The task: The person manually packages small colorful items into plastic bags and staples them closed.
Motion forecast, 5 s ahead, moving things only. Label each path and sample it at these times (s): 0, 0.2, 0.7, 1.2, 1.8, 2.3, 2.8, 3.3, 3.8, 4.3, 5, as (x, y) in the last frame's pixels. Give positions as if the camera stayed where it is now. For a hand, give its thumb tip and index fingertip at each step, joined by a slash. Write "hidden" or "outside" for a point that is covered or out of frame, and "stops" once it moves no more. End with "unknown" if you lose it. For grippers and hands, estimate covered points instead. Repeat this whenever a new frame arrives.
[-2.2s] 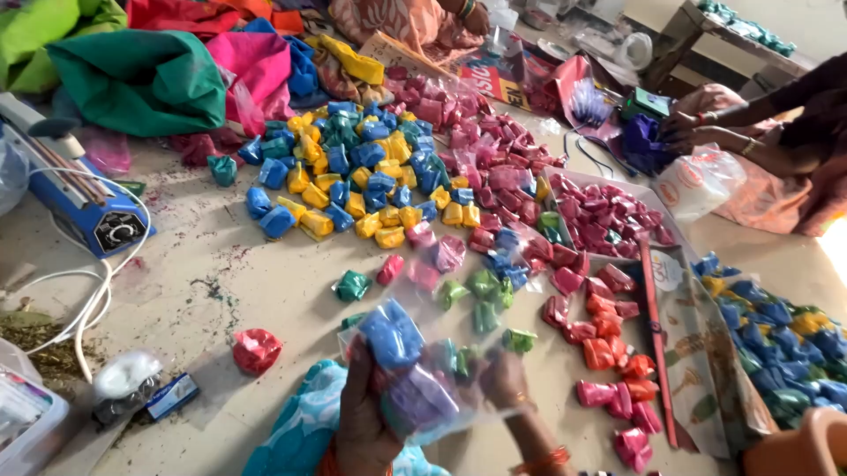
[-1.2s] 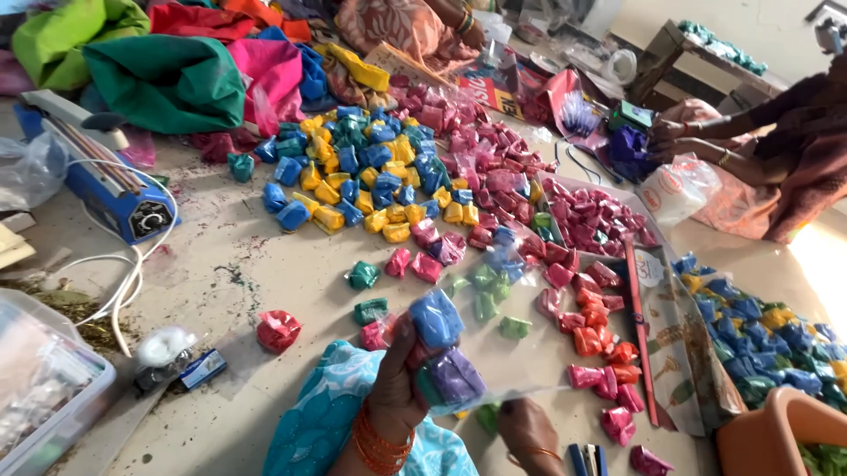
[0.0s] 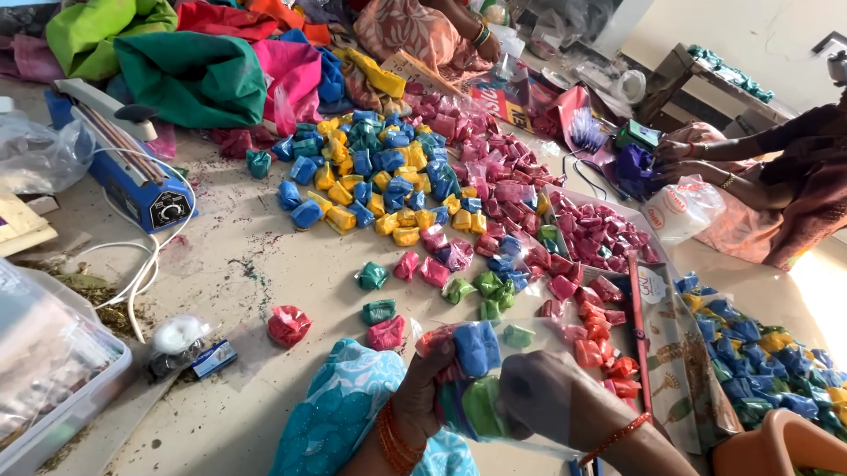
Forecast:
clear plastic bag of packets: (496, 381) (488, 358) (449, 322) (463, 333) (485, 353) (501, 356) (488, 351) (506, 351) (508, 369) (506, 370) (510, 381)
light green packet: (484, 405) (491, 384) (454, 343) (464, 352) (480, 380) (494, 384) (492, 368) (499, 372) (509, 394) (503, 387) (505, 376)
yellow packet: hidden hidden (466, 398) (503, 412) (523, 432) (554, 340) (574, 341) (631, 361) (548, 346) (612, 382) (527, 408)
left hand: (447, 343)/(469, 331) (420, 347)/(431, 352) (388, 307)/(414, 297) (402, 308)/(427, 300) (414, 328)/(430, 328) (433, 328)/(452, 325) (425, 325)/(442, 318) (432, 327)/(438, 337) (446, 337)/(470, 336) (437, 333)/(460, 335) (450, 336)/(473, 333)
right hand: (509, 400)/(522, 406) (577, 328)/(571, 335) (477, 388)/(484, 392) (515, 429)/(514, 393) (543, 433)/(537, 427) (582, 344)/(586, 348) (600, 352)/(608, 337) (672, 376)/(679, 360) (580, 353)/(581, 343) (660, 389)/(661, 368) (561, 391)/(558, 388)

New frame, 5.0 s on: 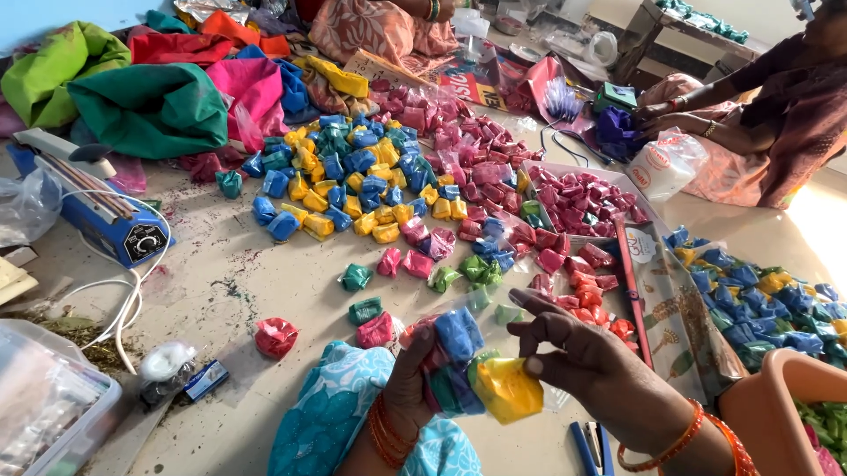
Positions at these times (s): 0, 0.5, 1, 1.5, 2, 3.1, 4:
clear plastic bag of packets: (490, 364) (499, 373) (500, 374) (500, 372) (503, 388) (454, 346) (424, 324)
light green packet: (484, 360) (500, 394) (498, 407) (497, 394) (514, 406) (457, 366) (421, 356)
yellow packet: (507, 387) (514, 332) (513, 376) (586, 331) (489, 354) (429, 313) (396, 298)
teal packet: hidden (437, 324) (437, 324) (437, 324) (437, 324) hidden (516, 315)
left hand: (425, 328)/(450, 322) (439, 335)/(465, 333) (440, 336)/(465, 335) (434, 340)/(460, 340) (447, 352)/(489, 351) (385, 328)/(430, 311) (360, 316)/(391, 294)
right hand: (531, 366)/(528, 364) (531, 320)/(532, 315) (540, 359)/(511, 320) (617, 310)/(619, 304) (508, 367)/(527, 350) (567, 257)/(544, 246) (530, 317)/(531, 324)

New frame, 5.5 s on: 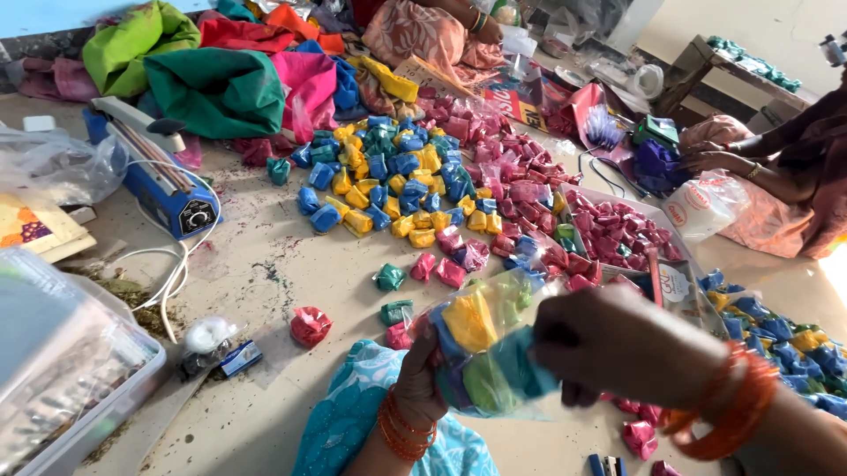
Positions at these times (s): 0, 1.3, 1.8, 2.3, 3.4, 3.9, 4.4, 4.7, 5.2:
clear plastic bag of packets: (492, 346) (455, 325) (467, 332) (484, 345) (496, 357) (499, 352) (491, 360) stops
light green packet: (487, 383) (454, 359) (464, 364) (478, 375) (483, 396) (484, 394) (485, 397) (495, 390) (490, 385)
yellow packet: (470, 320) (428, 315) (435, 321) (448, 322) (474, 316) (473, 311) (476, 315) (468, 321) (464, 334)
teal packet: (523, 364) (439, 291) (451, 298) (473, 314) (478, 354) (475, 350) (473, 350) (493, 337) (481, 321)
pink packet: hidden hidden (580, 281) (521, 351) (529, 391) (522, 375) (521, 395) (543, 378) (531, 363)
left hand: (428, 329)/(449, 312) (394, 317)/(427, 296) (404, 321)/(433, 302) (418, 326)/(447, 312) (434, 332)/(462, 321) (432, 333)/(444, 341) (437, 333)/(467, 320) stops
right hand: (534, 351)/(552, 365) (454, 386)/(448, 367) (603, 290)/(615, 293) (544, 339)/(557, 337) (538, 372)/(543, 355) (509, 334)/(514, 326) (477, 364)/(495, 347) (504, 330)/(514, 328) (511, 311)/(513, 306)

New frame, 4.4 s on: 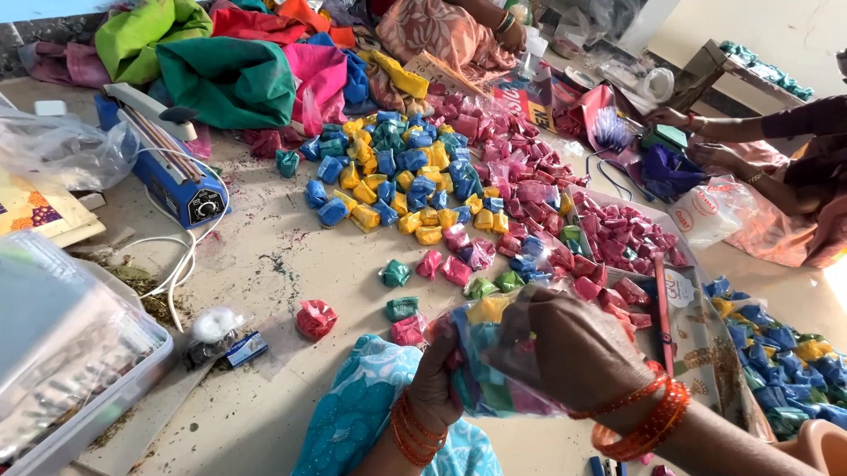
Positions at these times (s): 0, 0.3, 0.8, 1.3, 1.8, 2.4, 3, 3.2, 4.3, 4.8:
clear plastic bag of packets: (506, 357) (511, 356) (507, 351) (512, 359) (516, 363) (517, 377) (533, 393) (536, 395) (586, 426) (584, 462)
light green packet: (496, 394) (507, 388) (502, 382) (506, 389) (510, 392) (519, 407) (515, 419) (518, 421) (616, 475) hidden
yellow packet: (490, 311) (482, 317) (477, 329) (477, 326) (495, 315) (517, 322) (516, 358) (522, 360) (551, 424) (553, 449)
teal packet: (487, 346) (509, 334) (497, 317) (501, 332) (507, 337) (514, 353) (549, 351) (554, 354) (561, 390) (566, 430)
pink packet: (532, 394) (556, 378) (545, 362) (546, 360) (544, 375) (558, 406) (554, 422) (559, 425) (614, 437) (599, 468)
left hand: (450, 327)/(481, 316) (447, 327)/(478, 314) (444, 327)/(476, 318) (446, 330)/(471, 330) (461, 330)/(489, 322) (469, 338)/(505, 329) (473, 345)/(504, 347) (468, 357)/(478, 371) (528, 403)/(544, 365) (556, 421)/(555, 408)
right hand: (494, 361)/(513, 344) (523, 328)/(533, 326) (532, 308)/(532, 304) (550, 352)/(561, 347) (570, 370)/(581, 365) (521, 357)/(541, 359) (569, 346)/(588, 356) (580, 352)/(596, 358) (676, 441)/(668, 417) outside/(630, 471)

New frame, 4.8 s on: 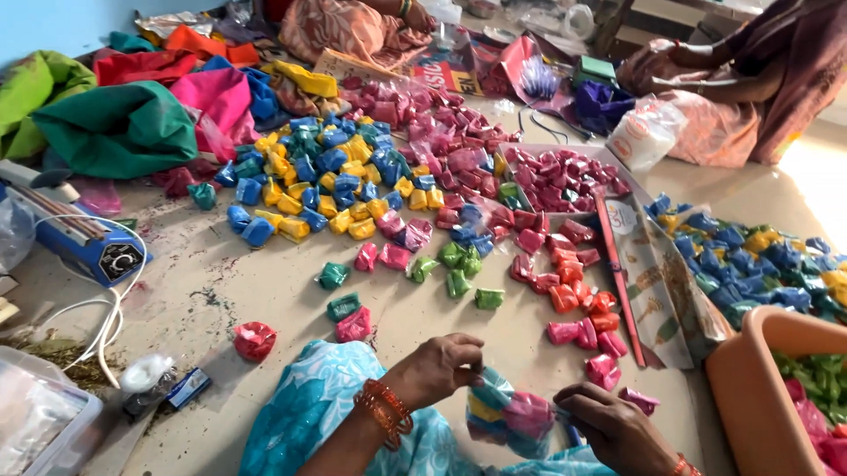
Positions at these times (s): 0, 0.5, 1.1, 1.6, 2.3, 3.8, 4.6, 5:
clear plastic bag of packets: (513, 413) (513, 426) (505, 432) (500, 434) (503, 443) (498, 411) (493, 417) (502, 422)
yellow packet: (483, 409) (485, 423) (483, 435) hidden hidden hidden hidden hidden
teal packet: (492, 387) (497, 415) (487, 422) (479, 427) (482, 426) (478, 398) (473, 414) (481, 417)
pink packet: (528, 414) (536, 430) (532, 427) (514, 448) (516, 454) (518, 415) (513, 426) (521, 427)
left hand: (479, 382)/(476, 369) (499, 399)/(497, 396) (499, 420)/(492, 412) (465, 451)/(468, 396) (483, 458)/(482, 414) (491, 429)/(475, 385) (474, 453)/(483, 396) (485, 452)/(487, 404)
right hand: (571, 424)/(559, 408) (555, 418)/(513, 397) (540, 405)/(522, 391) outside/(548, 467) outside/(519, 422) (506, 436)/(516, 377) (531, 408)/(512, 405) (552, 395)/(523, 385)

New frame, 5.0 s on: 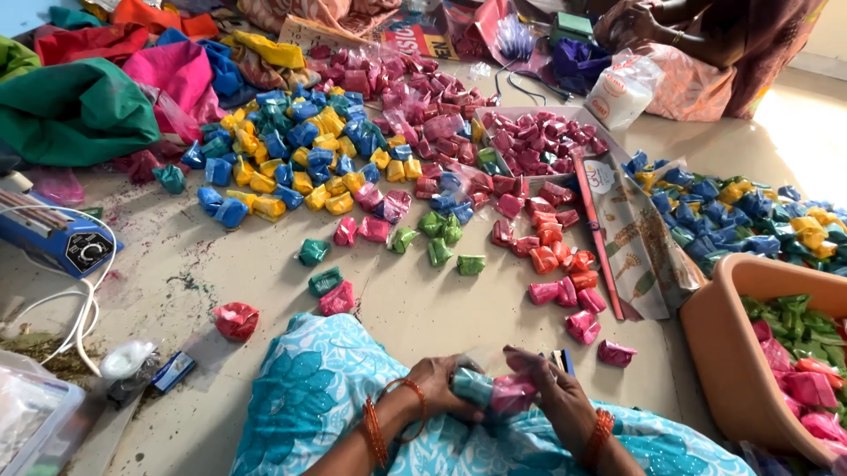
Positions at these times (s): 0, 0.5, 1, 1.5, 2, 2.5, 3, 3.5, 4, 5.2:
clear plastic bag of packets: (494, 390) (502, 382) (510, 385) (502, 386) (498, 386) (499, 390) (509, 391) (504, 390) (502, 389) (492, 381)
pink packet: (512, 394) (518, 387) (520, 393) (514, 390) (513, 393) (511, 391) (518, 391) (513, 391) (517, 394) (496, 400)
left hand: (477, 420)/(478, 374) (501, 410)/(482, 359) (494, 409)/(484, 364) (493, 407)/(490, 378) (435, 338)/(467, 334) (465, 351)/(472, 343) (492, 380)/(483, 369) (488, 377)/(480, 367) (458, 344)/(484, 361) (498, 376)/(486, 356)
right hand: (542, 361)/(514, 353) (562, 350)/(526, 341) (595, 369)/(541, 355) (570, 359)/(511, 350) (577, 366)/(523, 354) (551, 372)/(521, 361) (630, 340)/(603, 297) (746, 188)/(542, 149) (586, 345)/(557, 342) (520, 358)/(516, 345)

